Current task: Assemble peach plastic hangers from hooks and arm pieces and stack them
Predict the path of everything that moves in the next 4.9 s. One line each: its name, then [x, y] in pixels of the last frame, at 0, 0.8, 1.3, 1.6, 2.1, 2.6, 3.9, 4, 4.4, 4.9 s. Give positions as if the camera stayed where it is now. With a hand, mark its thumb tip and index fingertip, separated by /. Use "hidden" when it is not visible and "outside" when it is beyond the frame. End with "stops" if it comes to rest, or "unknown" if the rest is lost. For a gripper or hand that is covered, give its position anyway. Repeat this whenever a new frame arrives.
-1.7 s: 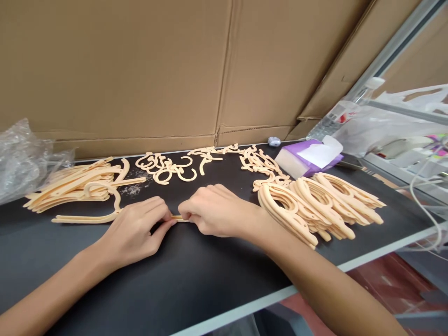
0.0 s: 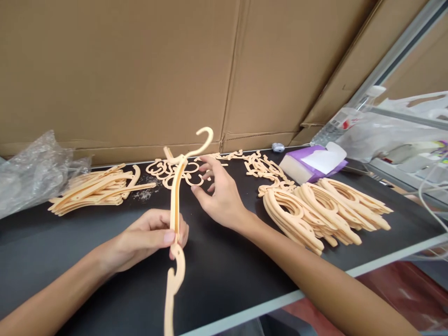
peach plastic hanger body with hook: [181, 161] [109, 175] [154, 209] [151, 216] [154, 224] [158, 221] [142, 222] [142, 223] [142, 223] [143, 220]
notched peach hanger end piece: [175, 280] [42, 173] [48, 277] [37, 308] [44, 302] [51, 300] [26, 296] [23, 298] [23, 298] [32, 289]
curved peach hanger arm piece: [140, 187] [140, 187] [140, 187] [140, 187] [140, 187] [143, 190] [196, 183] [195, 185] [190, 188] [189, 194]
left hand: [182, 236]/[171, 251] [189, 221]/[195, 234] [178, 233]/[199, 228] [176, 226]/[188, 221] [182, 226]/[192, 223] [189, 228]/[192, 229] [185, 226]/[187, 228] [186, 227]/[188, 227] [181, 229]/[188, 229] [179, 227]/[188, 227]
right hand: [196, 187]/[198, 159] [192, 190]/[196, 198] [189, 222]/[187, 226] [187, 225]/[190, 231] [190, 228]/[191, 229] [149, 186]/[146, 190] [212, 188]/[205, 186] [210, 187]/[203, 188] [204, 192]/[199, 191] [208, 184]/[203, 183]

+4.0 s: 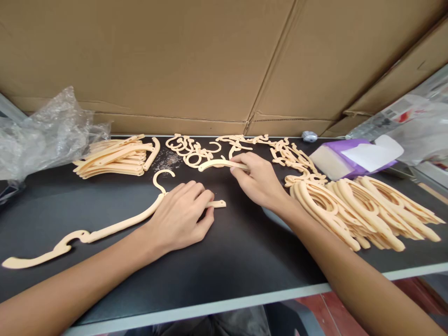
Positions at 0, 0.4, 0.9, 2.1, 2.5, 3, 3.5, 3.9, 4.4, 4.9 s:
peach plastic hanger body with hook: [163, 195] [163, 195] [165, 192] [164, 193] [160, 191] [152, 194] [152, 196] [151, 196] [151, 196] [156, 175]
notched peach hanger end piece: [56, 250] [56, 250] [64, 243] [66, 239] [72, 236] [61, 202] [57, 209] [50, 217] [48, 219] [69, 223]
curved peach hanger arm piece: [221, 162] [214, 166] [214, 172] stops
notched peach hanger end piece: hidden hidden hidden [271, 126] [232, 167] [231, 193] [229, 195] [224, 197] [221, 198] [237, 182]
left hand: [208, 204]/[209, 206] [203, 206]/[209, 207] [201, 204]/[209, 205] [212, 201]/[208, 207] [211, 200]/[206, 204] [206, 199]/[205, 205] [207, 200]/[206, 206] [206, 201]/[206, 207] [205, 200]/[206, 206] [208, 204]/[222, 196]
right hand: [235, 168]/[228, 167] [228, 172]/[221, 171] [234, 164]/[226, 163] [267, 126]/[261, 127] [227, 169]/[215, 168] [229, 193]/[227, 200] [224, 195]/[225, 203] [224, 196]/[225, 204] [222, 197]/[226, 207] [232, 179]/[231, 186]

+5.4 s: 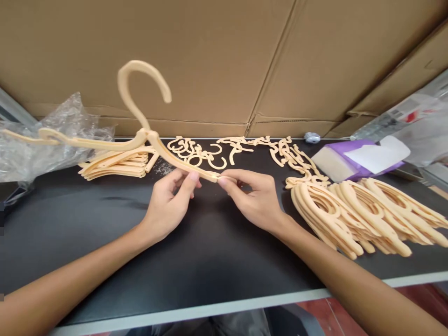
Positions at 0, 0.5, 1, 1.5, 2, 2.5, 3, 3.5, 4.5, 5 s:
peach plastic hanger body with hook: [146, 135] [146, 149] [157, 149] [120, 153] [158, 150] [170, 163] [141, 157] [151, 184] [148, 219] [150, 221]
notched peach hanger end piece: [42, 138] [77, 130] [56, 116] [39, 224] [10, 185] [7, 176] [42, 192] [89, 195] [58, 239] [56, 244]
notched peach hanger end piece: [231, 181] [237, 205] [238, 216] [236, 165] [237, 165] [216, 167] [241, 183] [237, 185] [226, 203] [220, 203]
left hand: [197, 175]/[200, 187] [200, 180]/[203, 191] [204, 184]/[203, 199] [188, 164]/[193, 184] [205, 185]/[202, 202] [213, 193]/[207, 210] [199, 178]/[200, 199] [217, 224]/[223, 226] [205, 201]/[207, 206] [202, 202]/[205, 209]
right hand: [221, 183]/[217, 187] [230, 175]/[228, 177] [230, 175]/[226, 181] [249, 147]/[243, 163] [235, 164]/[236, 169] [213, 186]/[216, 193] [230, 183]/[231, 178] [231, 185]/[228, 188] [219, 203]/[223, 210] [224, 203]/[229, 213]

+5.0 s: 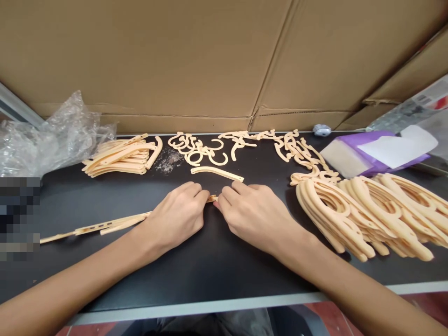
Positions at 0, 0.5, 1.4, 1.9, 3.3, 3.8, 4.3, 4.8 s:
notched peach hanger end piece: [56, 238] [33, 242] [51, 210] [64, 213] [59, 229] [65, 230] [57, 229] [35, 240]
notched peach hanger end piece: [220, 199] [221, 195] [232, 171] [224, 178] [226, 198] [222, 199] [221, 192] [235, 165]
left hand: [201, 197]/[205, 204] [204, 193]/[207, 207] [209, 191]/[206, 205] [206, 185]/[203, 199] [203, 197]/[205, 212] [202, 198]/[200, 214] [211, 196]/[211, 203] [205, 189]/[207, 190]
right hand: [223, 199]/[229, 209] [221, 194]/[228, 201] [233, 172]/[231, 170] [227, 183]/[221, 189] [223, 199]/[220, 208] [223, 199]/[221, 207] [222, 191]/[222, 197] [220, 178]/[228, 192]

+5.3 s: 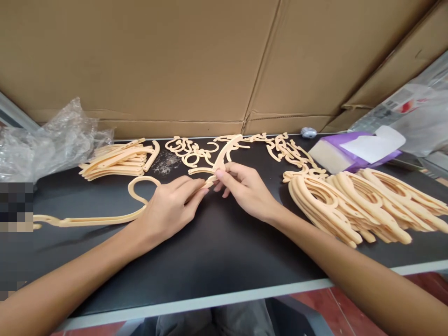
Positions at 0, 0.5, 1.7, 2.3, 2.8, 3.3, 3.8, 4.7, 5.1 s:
peach plastic hanger body with hook: [147, 209] [168, 190] [184, 176] [213, 138] [222, 135] [214, 137] [167, 179] [182, 180] [178, 200]
notched peach hanger end piece: [38, 221] [78, 209] [112, 183] [120, 155] [127, 127] [141, 131] [112, 128] [209, 113] [242, 164]
notched peach hanger end piece: [223, 156] [228, 142] [235, 172] [248, 160] [255, 156] [249, 157] [208, 192] [169, 234] [141, 233]
left hand: [205, 189]/[206, 189] [206, 199]/[219, 196] [187, 176]/[187, 163] [194, 181]/[194, 179] [158, 132]/[158, 136] [156, 135]/[161, 144] [154, 141]/[158, 138] [190, 159]/[201, 167] [207, 181]/[210, 200]
right hand: [215, 171]/[214, 182] [228, 154]/[226, 159] [234, 172]/[227, 181] [241, 159]/[234, 160] [248, 156]/[241, 157] [241, 157]/[235, 160] [208, 198]/[201, 187] [191, 220]/[183, 200] [246, 161]/[229, 151]

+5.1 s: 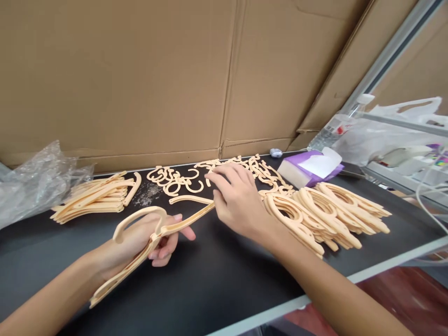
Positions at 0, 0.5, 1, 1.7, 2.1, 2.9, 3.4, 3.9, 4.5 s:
peach plastic hanger body with hook: [155, 238] [144, 217] [115, 252] [116, 260] [117, 264] [104, 278] [105, 278] [108, 276] [116, 264]
notched peach hanger end piece: [216, 194] [218, 202] [198, 217] [202, 228] [204, 227] [198, 223] [197, 223] [196, 225] [193, 224]
notched peach hanger end piece: [115, 282] [115, 244] [70, 277] [71, 280] [70, 283] [40, 305] [40, 306] [54, 295] [74, 273]
left hand: [183, 215]/[188, 233] [144, 184]/[140, 196] [185, 238]/[182, 239] [186, 228]/[186, 230] [183, 228]/[181, 237] [181, 226]/[178, 233] [182, 225]/[178, 235] [179, 227]/[177, 240] [182, 226]/[176, 238]
right hand: [219, 191]/[203, 184] [210, 207]/[209, 216] [198, 220]/[188, 222] [198, 230]/[203, 234] [198, 234]/[207, 238] [198, 224]/[199, 231] [200, 223]/[201, 230] [207, 224]/[203, 229] [202, 223]/[200, 229]

